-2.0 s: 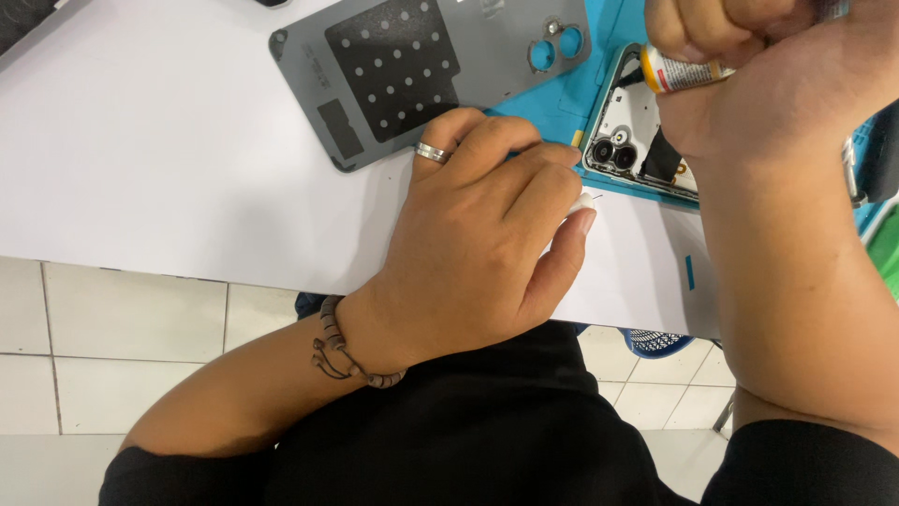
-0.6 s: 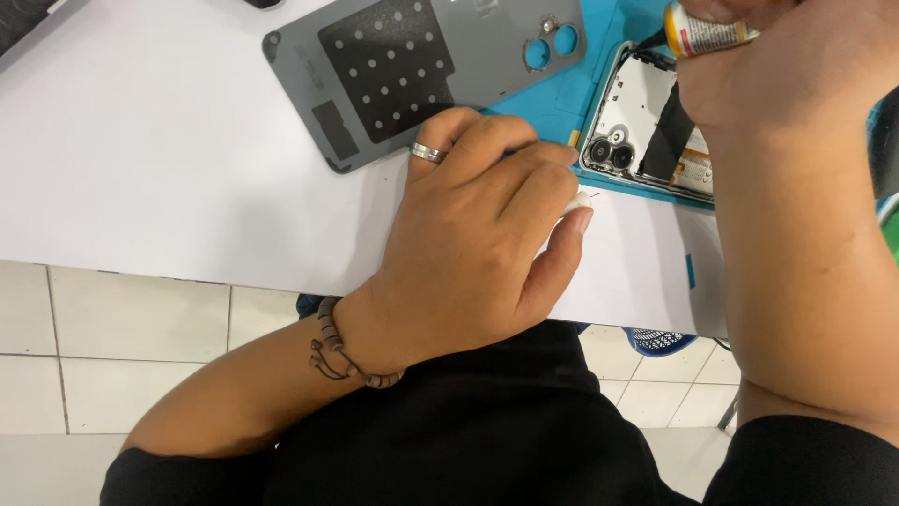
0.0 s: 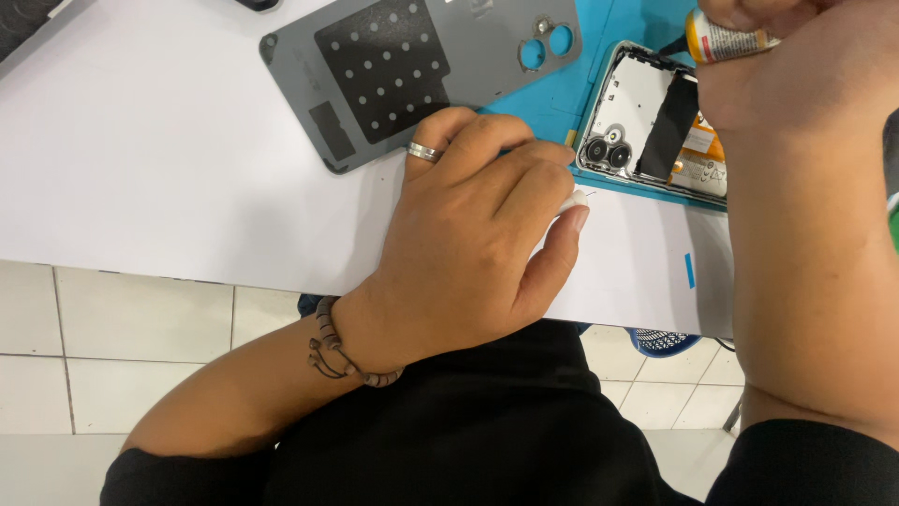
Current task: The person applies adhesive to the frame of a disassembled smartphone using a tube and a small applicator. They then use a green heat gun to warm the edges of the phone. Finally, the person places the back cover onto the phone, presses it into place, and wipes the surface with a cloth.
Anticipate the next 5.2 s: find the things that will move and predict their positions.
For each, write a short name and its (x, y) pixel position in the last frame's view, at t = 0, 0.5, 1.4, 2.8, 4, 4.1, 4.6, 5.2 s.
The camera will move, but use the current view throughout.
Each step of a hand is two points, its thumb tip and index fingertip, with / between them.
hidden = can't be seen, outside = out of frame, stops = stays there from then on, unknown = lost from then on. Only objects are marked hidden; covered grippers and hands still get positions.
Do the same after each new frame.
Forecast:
glue tube with yellow collar: (759, 31) (778, 43) (891, 69) hidden (834, 95) (838, 98) (854, 110) (870, 135)
small white glue cap with pin: (573, 201) (576, 199) (581, 200) (591, 194) stops
left hand: (571, 202)/(546, 214) (574, 201)/(552, 211) (587, 198)/(566, 205) (602, 192)/(579, 199) stops
right hand: (801, 8)/(797, 3) (823, 4)/(848, 20) outside unknown

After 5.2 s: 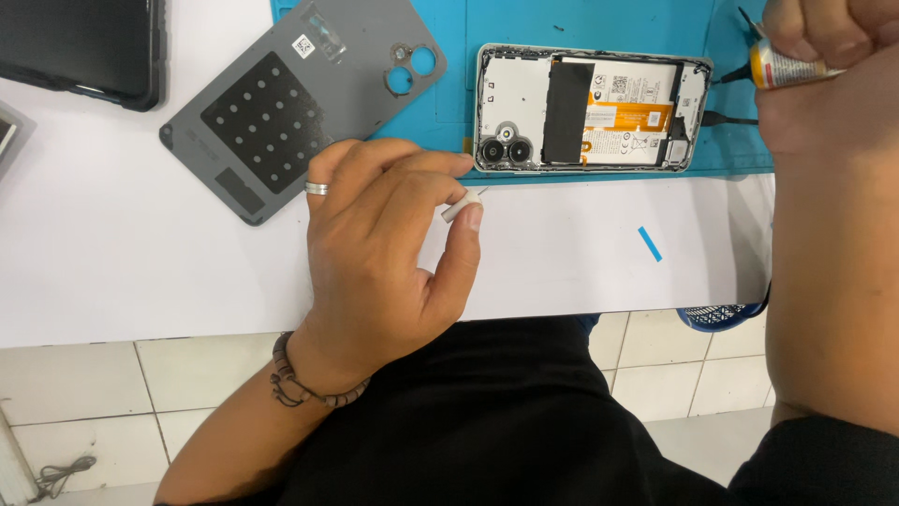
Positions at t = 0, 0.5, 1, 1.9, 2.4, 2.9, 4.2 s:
glue tube with yellow collar: (819, 63) (848, 149) (793, 247) (714, 180) (711, 177) (723, 169) (761, 173)
small white glue cap with pin: (461, 207) (463, 210) (589, 276) (460, 214) stops
left hand: (463, 201)/(453, 213) (471, 208)/(463, 206) (594, 282)/(599, 264) (462, 214)/(454, 212) (461, 215)/(450, 212) (465, 216)/(454, 210) (467, 216)/(460, 210)
right hand: (855, 8)/(879, 49) outside/(889, 124) (854, 253)/(766, 213) (633, 145)/(640, 137) (639, 142)/(643, 137) (657, 135)/(659, 138) (712, 135)/(708, 139)

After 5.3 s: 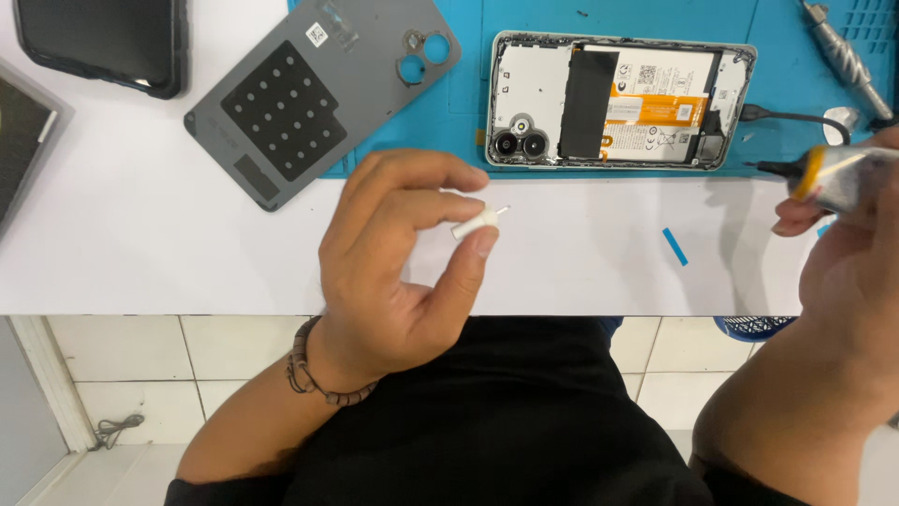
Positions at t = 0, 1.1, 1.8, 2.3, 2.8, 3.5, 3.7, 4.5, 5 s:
glue tube with yellow collar: (860, 179) (788, 235) (778, 293) hidden hidden hidden hidden hidden hidden
small white glue cap with pin: (476, 224) (616, 282) hidden hidden hidden hidden hidden hidden hidden
phone back cover, mint green with gray inside: (323, 90) (323, 90) (323, 90) (332, 71) (577, 136) (630, 122) (618, 115) stops
left hand: (487, 226)/(475, 214) (622, 291)/(613, 280) (641, 288)/(704, 282) (369, 151)/(289, 38) (585, 331)/outside (463, 149)/(497, 74) (478, 149)/(513, 102) (492, 141)/(508, 125) (511, 141)/(518, 142)
right hand: (884, 159)/(856, 134) (743, 258)/(727, 204) (718, 306)/(764, 254) unknown

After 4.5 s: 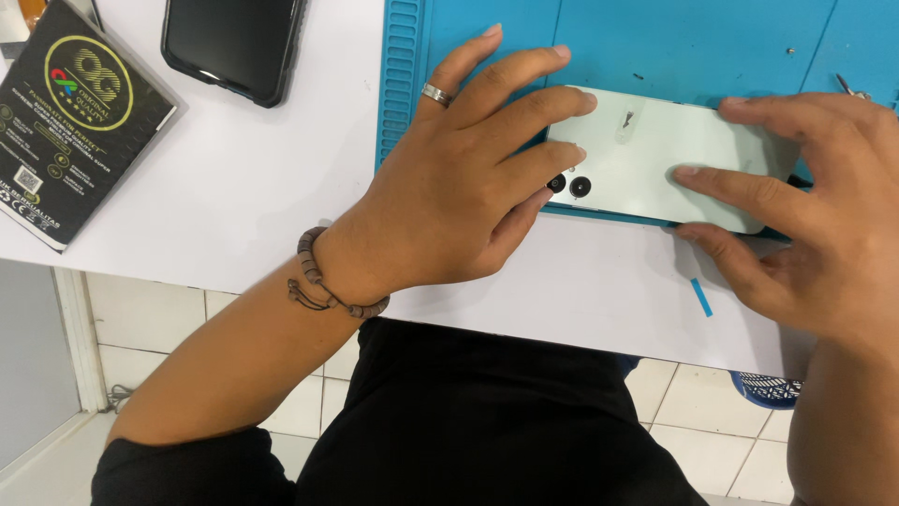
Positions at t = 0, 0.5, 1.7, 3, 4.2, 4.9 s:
phone back cover, mint green with gray inside: (663, 163) (667, 163) (677, 191) (699, 266) (649, 236) (621, 252)
smartphone body: (663, 164) (663, 164) (681, 184) (705, 259) (654, 242) (624, 251)
left hand: (552, 176)/(570, 164) (568, 179)/(577, 181) (609, 179)/(605, 171) (679, 255)/(692, 230) (633, 200)/(617, 173) (614, 223)/(604, 199)
right hand: (678, 224)/(684, 172) (690, 217)/(679, 176) (683, 220)/(757, 144) (777, 249)/(772, 227) unknown

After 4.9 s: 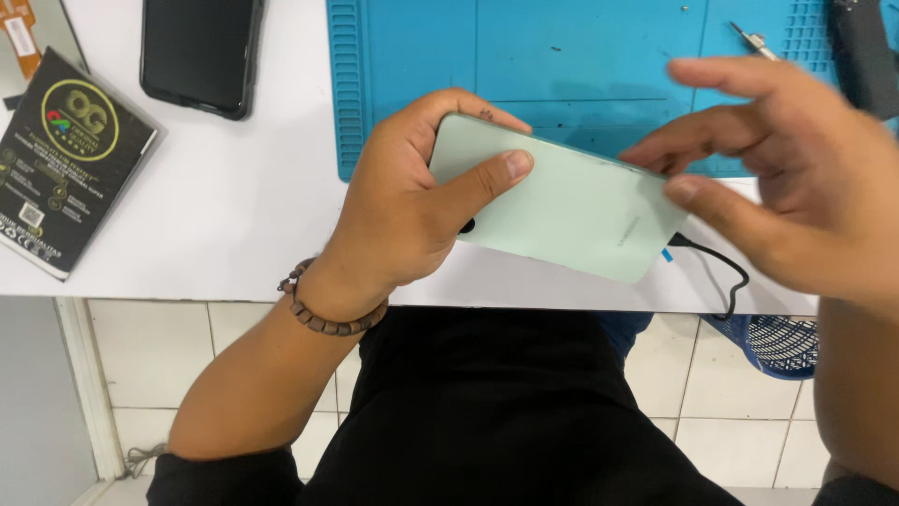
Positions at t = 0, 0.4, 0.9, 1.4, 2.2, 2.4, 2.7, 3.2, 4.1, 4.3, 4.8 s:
phone back cover, mint green with gray inside: (559, 200) (583, 212) (585, 210) (549, 171) (594, 170) (612, 138) (617, 118) (618, 119) (612, 126) (606, 118) (607, 111)
smartphone body: (559, 197) (583, 210) (585, 207) (549, 171) (594, 170) (612, 138) (617, 118) (618, 119) (612, 126) (606, 118) (607, 111)
left hand: (527, 157)/(521, 143) (561, 180)/(555, 163) (556, 174)/(548, 156) (498, 119)/(496, 108) (550, 198)/(511, 73) (547, 185)/(502, 71) (578, 182)/(551, 135) (598, 194)/(556, 126) (584, 173)/(555, 117) (582, 165)/(552, 114) (620, 200)/(564, 111)
right hand: (682, 173)/(693, 66) (637, 185)/(649, 109) (732, 53)/(694, 53) (722, 154)/(752, 25) (636, 220)/(661, 67) (655, 193)/(704, 42) (644, 181)/(729, 44) (656, 184)/(717, 70) (692, 197)/(731, 61) (663, 217)/(722, 56) (674, 203)/(724, 56)

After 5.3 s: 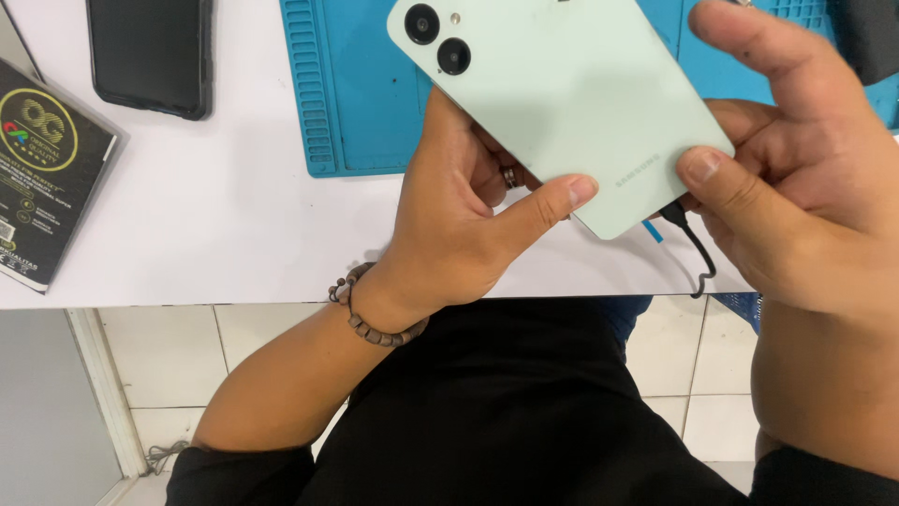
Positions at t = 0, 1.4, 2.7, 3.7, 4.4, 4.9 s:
phone back cover, mint green with gray inside: (562, 89) (572, 149) (585, 202) hidden hidden hidden
smartphone body: (562, 89) (579, 132) (589, 185) (591, 173) (618, 171) (700, 79)
left hand: (585, 186)/(524, 77) (522, 140)/outside (551, 180)/(564, 145) (538, 186)/(585, 85) (572, 179)/(628, 84) outside
right hand: (697, 158)/(710, 16) (717, 192)/(750, 86) (651, 193)/(640, 159) (566, 223)/(682, 125) (583, 203)/(720, 135) (625, 174)/(816, 42)

